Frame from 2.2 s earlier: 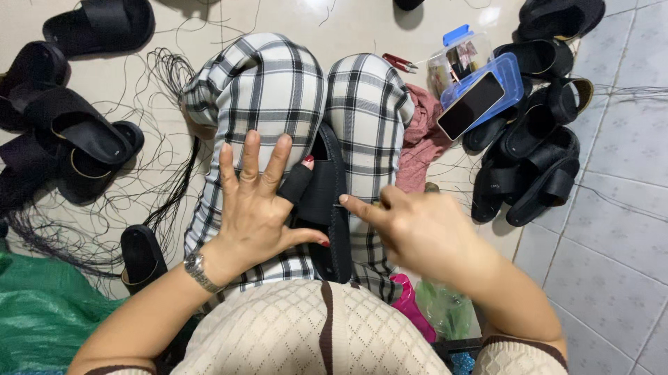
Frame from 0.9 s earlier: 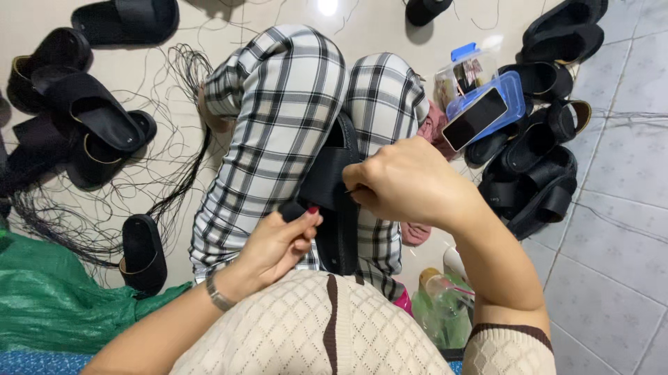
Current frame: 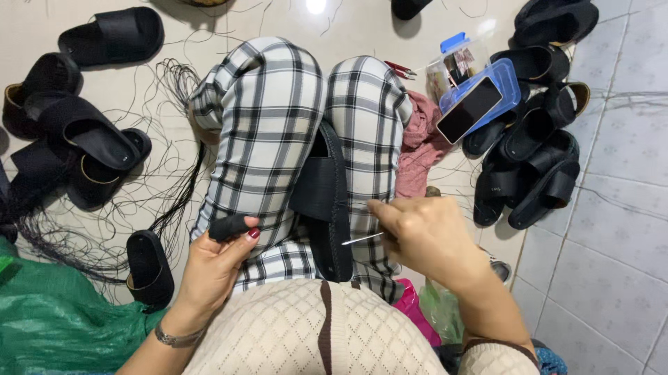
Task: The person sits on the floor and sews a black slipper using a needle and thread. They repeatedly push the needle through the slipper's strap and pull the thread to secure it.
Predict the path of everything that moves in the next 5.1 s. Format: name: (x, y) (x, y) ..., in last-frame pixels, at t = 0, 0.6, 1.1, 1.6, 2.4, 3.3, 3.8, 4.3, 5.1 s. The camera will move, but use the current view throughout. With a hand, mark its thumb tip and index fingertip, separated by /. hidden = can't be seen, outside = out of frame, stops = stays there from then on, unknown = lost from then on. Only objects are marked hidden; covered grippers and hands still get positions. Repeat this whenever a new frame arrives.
wooden-handled sewing awl: (384, 233) (491, 178) (391, 195) (402, 204) (375, 198) (367, 207) (393, 219) (393, 219) (374, 202)
black sewing thread: (360, 211) (395, 178) (346, 204) (356, 199) hidden hidden (306, 244) (305, 236) (292, 219)
left hand: (254, 239)/(252, 220) (253, 238)/(237, 219) (288, 242)/(258, 252) (105, 206)/(67, 206) (341, 242)/(294, 202) (322, 238)/(302, 180) (301, 253)/(304, 236) (298, 242)/(300, 234) (275, 236)/(276, 219)
right hand: (391, 225)/(373, 205) (489, 186)/(479, 158) (363, 201)/(362, 207) (397, 213)/(375, 190) (382, 222)/(349, 190) (357, 212)/(348, 196) (312, 250)/(306, 230) (309, 230)/(311, 227) (424, 232)/(377, 203)

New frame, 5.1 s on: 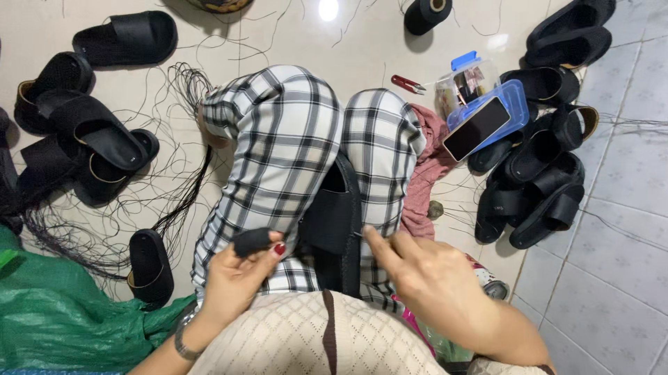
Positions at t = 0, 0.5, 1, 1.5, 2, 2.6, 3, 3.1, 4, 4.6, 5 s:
wooden-handled sewing awl: (378, 241) (402, 261) (410, 250) (397, 258) (415, 233) (404, 234) (381, 235) (378, 239) hidden hidden (401, 269)
black sewing thread: (295, 242) (355, 236) (366, 221) (355, 227) (365, 227) (359, 220) (345, 229) (340, 232) (308, 253) (380, 223) (354, 226)
left hand: (277, 258)/(280, 241) (248, 252)/(251, 234) (229, 248)/(224, 237) (275, 265)/(270, 252) (284, 275)/(288, 234) (169, 205)/(141, 210) (331, 270)/(319, 179) (338, 266)/(317, 200) (291, 282)/(295, 262) (292, 253)/(302, 249) (254, 254)/(251, 234)
right hand: (424, 264)/(380, 234) (377, 255)/(372, 246) (412, 222)/(406, 237) (376, 242)/(377, 215) (381, 225)/(383, 230) (402, 229)/(375, 210) (384, 237)/(351, 216) (389, 253)/(350, 217) (362, 243)/(354, 237) (460, 272)/(416, 230) (368, 257)/(364, 248)

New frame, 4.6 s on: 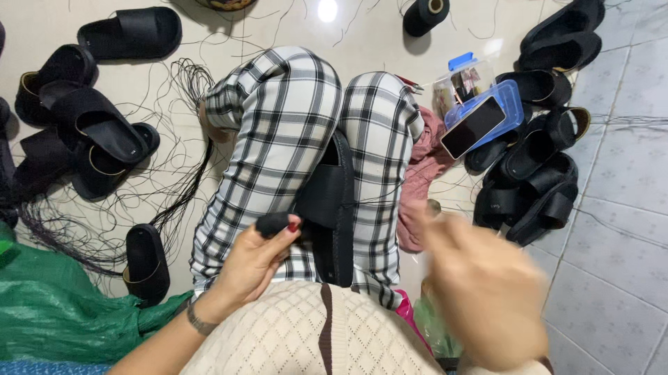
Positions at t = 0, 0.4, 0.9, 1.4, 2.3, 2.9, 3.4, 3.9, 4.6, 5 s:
black slide slipper: (330, 207) (330, 207) (330, 207) (330, 207) (330, 207) (330, 207) (333, 202) (336, 203) (333, 197) (348, 190)
wooden-handled sewing awl: hidden (399, 221) (389, 229) (621, 221) (387, 204) (388, 202) (386, 204) (377, 207) (379, 196) (397, 181)
black sewing thread: (380, 200) (353, 204) (360, 202) (457, 196) (346, 210) hidden hidden hidden hidden hidden
left hand: (292, 232)/(301, 228) (253, 234)/(251, 214) (248, 237)/(244, 219) (149, 218)/(140, 214) (288, 252)/(269, 266) (285, 215)/(253, 146) (334, 242)/(301, 197) (343, 245)/(304, 194) (339, 239)/(319, 196) (330, 259)/(317, 238)
right hand: (457, 244)/(415, 202) (368, 226)/(364, 219) (378, 215)/(366, 195) (592, 181)/(596, 178) (356, 204)/(357, 208) (388, 217)/(365, 193) (392, 226)/(360, 194) (384, 220)/(360, 195) (378, 202)/(370, 189) (392, 173)/(382, 171)

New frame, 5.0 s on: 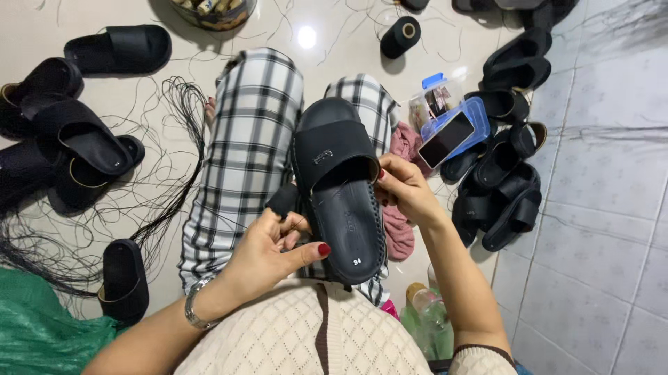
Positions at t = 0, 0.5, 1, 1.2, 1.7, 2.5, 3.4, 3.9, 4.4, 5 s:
black slide slipper: (338, 190) (320, 195) stops
wooden-handled sewing awl: (384, 176) (351, 193) (385, 200) (385, 200) (362, 192) (424, 206) (397, 215) (565, 187) (400, 202) (392, 180)
black sewing thread: hidden hidden (304, 224) (305, 225) (300, 222) (366, 192) (362, 205) (444, 186) (326, 232) (339, 196)
left hand: (325, 251)/(312, 233) (270, 246)/(277, 224) (278, 240)/(289, 227) (297, 235)/(301, 221) (295, 229)/(297, 226) (271, 227)/(272, 207) (255, 223)/(246, 198) (122, 219)/(102, 217) (286, 269)/(298, 255) (286, 262)/(264, 276)
right hand: (379, 172)/(369, 171) (356, 199)/(347, 190) (324, 225)/(316, 210) (312, 226)/(307, 222) (342, 207)/(339, 197) (415, 226)/(403, 206) (387, 212)/(383, 207) (547, 189)/(560, 166) (366, 212)/(361, 216) (357, 180)/(357, 188)

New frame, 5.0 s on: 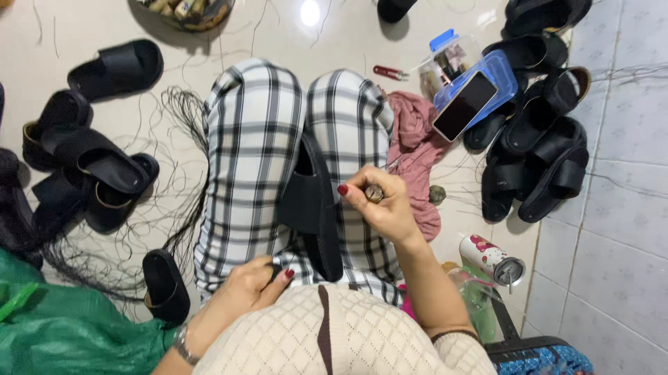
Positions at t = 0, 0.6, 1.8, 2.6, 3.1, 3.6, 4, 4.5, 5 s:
wooden-handled sewing awl: (374, 193) (364, 202) (351, 205) (326, 220) (331, 226) (331, 226) (331, 226) (331, 226) (327, 213)
black sewing thread: (334, 203) hidden hidden (267, 260) (268, 252) (288, 255) (282, 244) (290, 255) (310, 229)
left hand: (289, 275)/(271, 290) (299, 248)/(263, 156) (335, 245)/(294, 191) (262, 265)/(258, 259) (246, 266)/(222, 283) (265, 277)/(264, 264) (259, 253)/(245, 264) (286, 261)/(288, 251) (308, 222)/(301, 218)
right hand: (345, 189)/(348, 195) (375, 209)/(336, 193) (357, 211)/(336, 197) (333, 230)/(318, 212) (329, 261)/(341, 258) (349, 255)/(363, 281) (335, 247)/(309, 222) (294, 257)/(290, 253) (345, 208)/(345, 213)

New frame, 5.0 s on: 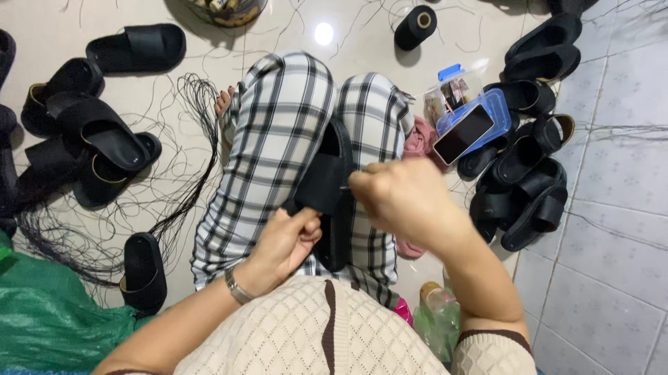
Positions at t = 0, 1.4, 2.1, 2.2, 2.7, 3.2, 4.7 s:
wooden-handled sewing awl: (360, 186) (627, 214) (404, 184) (390, 183) (395, 190) (389, 181) (380, 185)
black sewing thread: (320, 216) (489, 192) (356, 194) (346, 192) (355, 190) hidden hidden
left hand: (319, 209)/(314, 204) (143, 231)/(137, 229) (293, 231)/(268, 243) (297, 243)/(274, 257) (224, 176)/(191, 131) (330, 231)/(332, 148) (346, 228)/(306, 176)
right hand: (364, 194)/(363, 198) (619, 192)/(631, 179) (371, 188)/(370, 197) (354, 186)/(356, 194) (402, 205)/(371, 182) (382, 205)/(361, 179) (362, 197)/(353, 181)

